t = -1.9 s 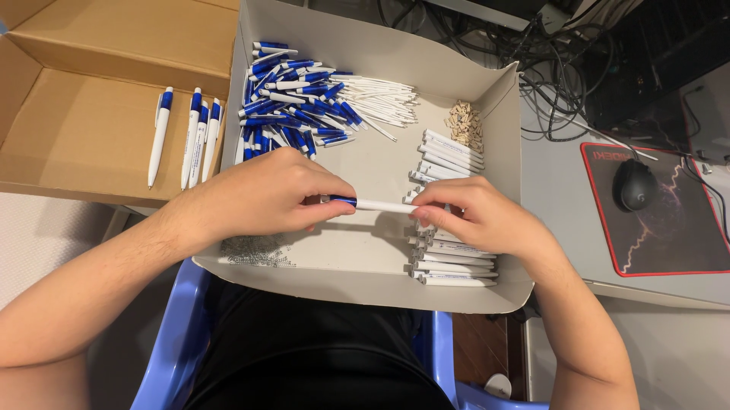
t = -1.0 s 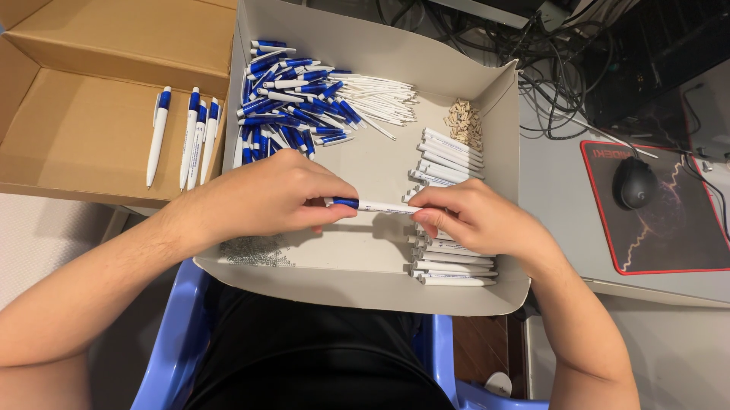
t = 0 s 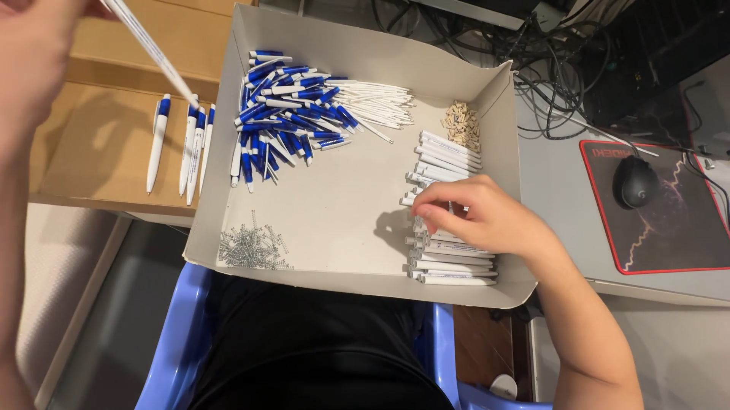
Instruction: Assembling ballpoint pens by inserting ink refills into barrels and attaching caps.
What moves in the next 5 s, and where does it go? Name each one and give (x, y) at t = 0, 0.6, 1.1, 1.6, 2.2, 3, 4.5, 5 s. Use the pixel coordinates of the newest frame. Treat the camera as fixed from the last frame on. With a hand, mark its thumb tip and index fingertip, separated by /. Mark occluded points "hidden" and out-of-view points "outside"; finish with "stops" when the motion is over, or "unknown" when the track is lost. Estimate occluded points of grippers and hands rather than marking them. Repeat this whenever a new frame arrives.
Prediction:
white ballpoint pen with blue cap: (146, 42) (166, 117) (182, 155) (204, 149) stops
thin white ink refill: hidden hidden hidden hidden (377, 133) (372, 140) (344, 166) (341, 175)
left hand: outside/(107, 11) (164, 82)/(170, 53) (190, 121)/(192, 95) (260, 55)/(263, 45) (369, 126)/(367, 126) (365, 124)/(369, 133) (343, 166)/(347, 171) (339, 174)/(345, 175)

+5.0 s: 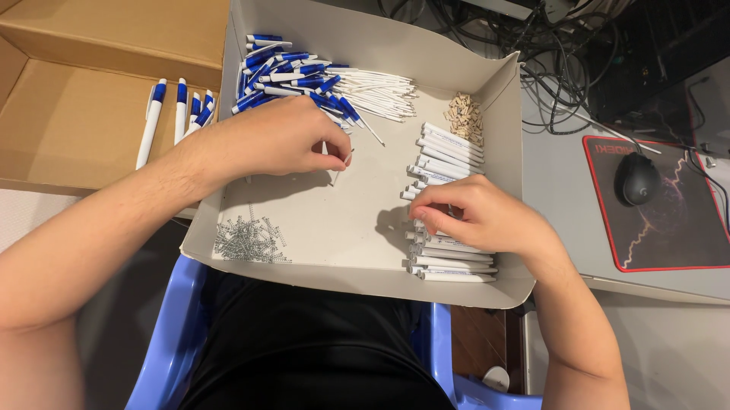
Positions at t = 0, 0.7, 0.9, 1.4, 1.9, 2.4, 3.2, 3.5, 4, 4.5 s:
thin white ink refill: (341, 167) (391, 171) (419, 192) (418, 211) (417, 212) (413, 210) (413, 207) (414, 205) (422, 193) (432, 198)
small metal spring: hidden hidden hidden hidden (303, 230) (371, 168) (379, 175) (381, 179) (393, 169) (422, 182)
left hand: (340, 166)/(345, 168) (385, 188)/(388, 189) (415, 200)/(420, 208) (275, 221)/(283, 222) (289, 219)/(289, 222) (346, 156)/(346, 164) (359, 160)/(354, 165) (367, 161)/(363, 167) (370, 163)/(373, 167) (422, 185)/(420, 181)
right hand: (420, 208)/(414, 222) (426, 204)/(409, 197) (429, 211)/(418, 213) (427, 214)/(414, 220) (426, 215)/(413, 221) (422, 222)/(426, 232) (424, 220)/(426, 230) (424, 218)/(431, 232) (429, 205)/(429, 215) (432, 207)/(428, 217)

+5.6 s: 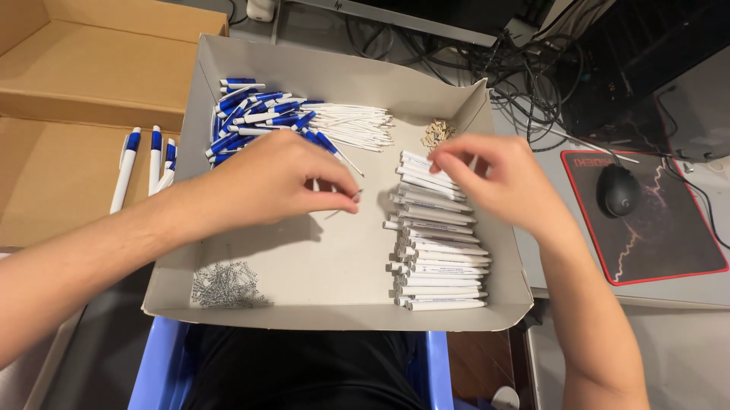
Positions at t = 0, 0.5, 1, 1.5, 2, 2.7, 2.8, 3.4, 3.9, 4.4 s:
thin white ink refill: (343, 206) (332, 210) (329, 210) (327, 208) (334, 177) (334, 170) (336, 172) (362, 170) hidden hidden
small metal spring: (358, 192) (342, 203) (340, 201) (343, 195) (358, 170) (357, 172) (356, 174) hidden hidden hidden
white pen barrel: hidden hidden hidden (415, 141) (411, 169) (399, 186) (399, 187) (384, 188) (376, 205) (351, 218)
left hand: (354, 206)/(361, 205) (331, 212)/(336, 213) (330, 213)/(337, 215) (332, 205)/(340, 209) (343, 173)/(344, 181) (347, 191)/(359, 169) (345, 186)/(361, 164) (357, 180)/(374, 147) (370, 208)/(377, 201) (354, 203)/(360, 198)
right hand: (440, 158)/(427, 160) (426, 147)/(422, 146) (430, 160)/(430, 158) (419, 153)/(425, 143) (413, 175)/(409, 165) (397, 185)/(384, 181) (397, 187)/(381, 182) (393, 197)/(381, 191) (386, 212)/(379, 206) (436, 132)/(433, 134)

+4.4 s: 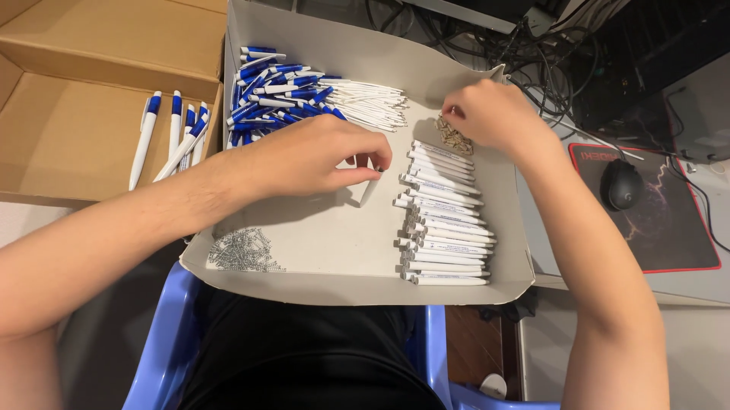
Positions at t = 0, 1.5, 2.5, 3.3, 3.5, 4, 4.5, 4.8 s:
small beige plastic insert: hidden (407, 148) (382, 178) hidden hidden hidden hidden hidden
left hand: (373, 176)/(379, 171) (375, 177)/(381, 163) (374, 181)/(387, 183) (325, 143)/(331, 143) (305, 152)/(318, 152) (307, 161)/(307, 162) (306, 164)/(307, 163) (325, 164)/(327, 159)
right hand: (451, 116)/(448, 118) (413, 153)/(402, 144) (391, 171)/(376, 174) (391, 184)/(376, 172) (390, 184)/(381, 175) (388, 187)/(372, 183) (387, 186)/(365, 179) (388, 188)/(363, 178)

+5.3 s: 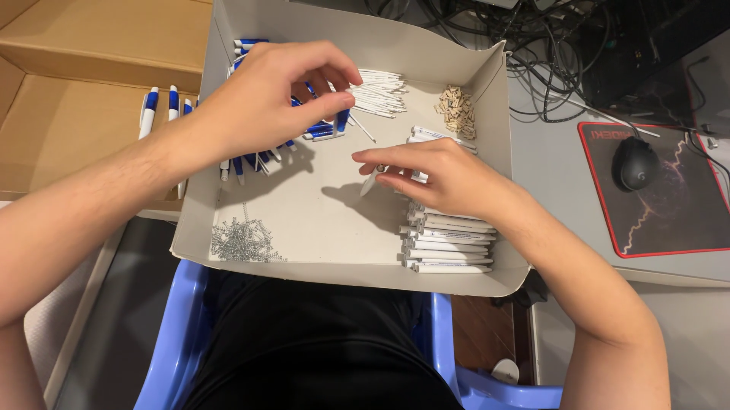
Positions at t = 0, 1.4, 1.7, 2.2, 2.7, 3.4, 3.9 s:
white pen barrel: (370, 182) (370, 187) (370, 187) (370, 186) (405, 155) (398, 162) (397, 176)
blue pen cap with white clip: (343, 116) (384, 166) (382, 170) (381, 165) (350, 152) hidden hidden
left hand: (350, 98)/(354, 90) (391, 158)/(392, 156) (388, 171)/(388, 161) (384, 172)/(384, 161) (348, 165)/(361, 156) (353, 168)/(360, 169) (346, 175)/(347, 187)
right hand: (382, 180)/(359, 160) (381, 189)/(368, 186) (380, 190)/(380, 191) (376, 190)/(386, 192) (389, 160)/(371, 145) (404, 175)/(379, 141) (422, 182)/(410, 173)

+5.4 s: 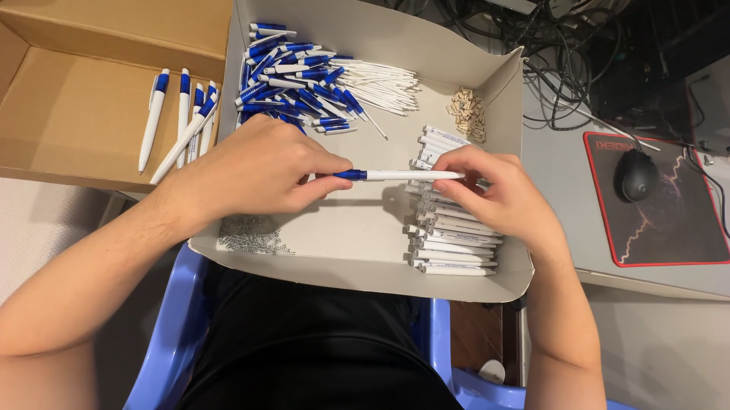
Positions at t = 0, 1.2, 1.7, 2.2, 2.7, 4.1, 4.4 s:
left hand: (339, 181)/(346, 181) (342, 187)/(347, 189) (342, 187)/(347, 189) (342, 187)/(338, 195) (343, 188)/(332, 198) (341, 188)/(346, 191) (340, 188)/(342, 192)
right hand: (439, 182)/(433, 172) (429, 192)/(420, 181) (433, 183)/(431, 210) (431, 188)/(421, 200) (430, 193)/(421, 193) (430, 185)/(424, 196) (426, 195)/(421, 183)

